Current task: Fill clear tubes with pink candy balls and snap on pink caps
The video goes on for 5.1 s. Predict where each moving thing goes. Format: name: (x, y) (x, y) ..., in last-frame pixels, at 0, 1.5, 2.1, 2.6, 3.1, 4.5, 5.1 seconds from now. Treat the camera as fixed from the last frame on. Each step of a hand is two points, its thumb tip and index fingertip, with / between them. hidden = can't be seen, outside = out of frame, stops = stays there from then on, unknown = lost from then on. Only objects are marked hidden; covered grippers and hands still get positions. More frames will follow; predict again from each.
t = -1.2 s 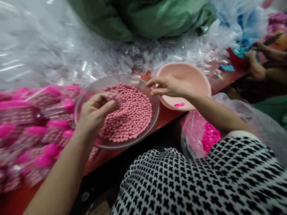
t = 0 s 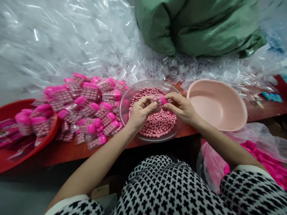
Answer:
clear tube of pink candy: (156, 100) (151, 102) (150, 105) (148, 104) (153, 109) (121, 91) (104, 83)
pink cap: (164, 100) (154, 102) (152, 104) (149, 103) (156, 107) (123, 83) (112, 79)
left hand: (161, 103)/(156, 101) (153, 107)/(155, 101) (151, 108)/(155, 103) (150, 105)/(151, 100) (154, 110)/(156, 105) (117, 90)/(115, 83) (110, 83)/(107, 79)
right hand: (164, 104)/(163, 100) (160, 104)/(153, 98) (159, 108)/(151, 101) (158, 106)/(151, 96) (159, 104)/(153, 105) (159, 84)/(156, 85) (173, 77)/(172, 71)

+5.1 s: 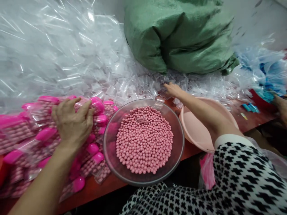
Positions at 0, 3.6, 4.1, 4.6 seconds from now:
pale pink plastic basin: (207, 124) (215, 114) outside (251, 182)
right hand: (166, 93)/(164, 86) (234, 141)/(239, 145) outside outside

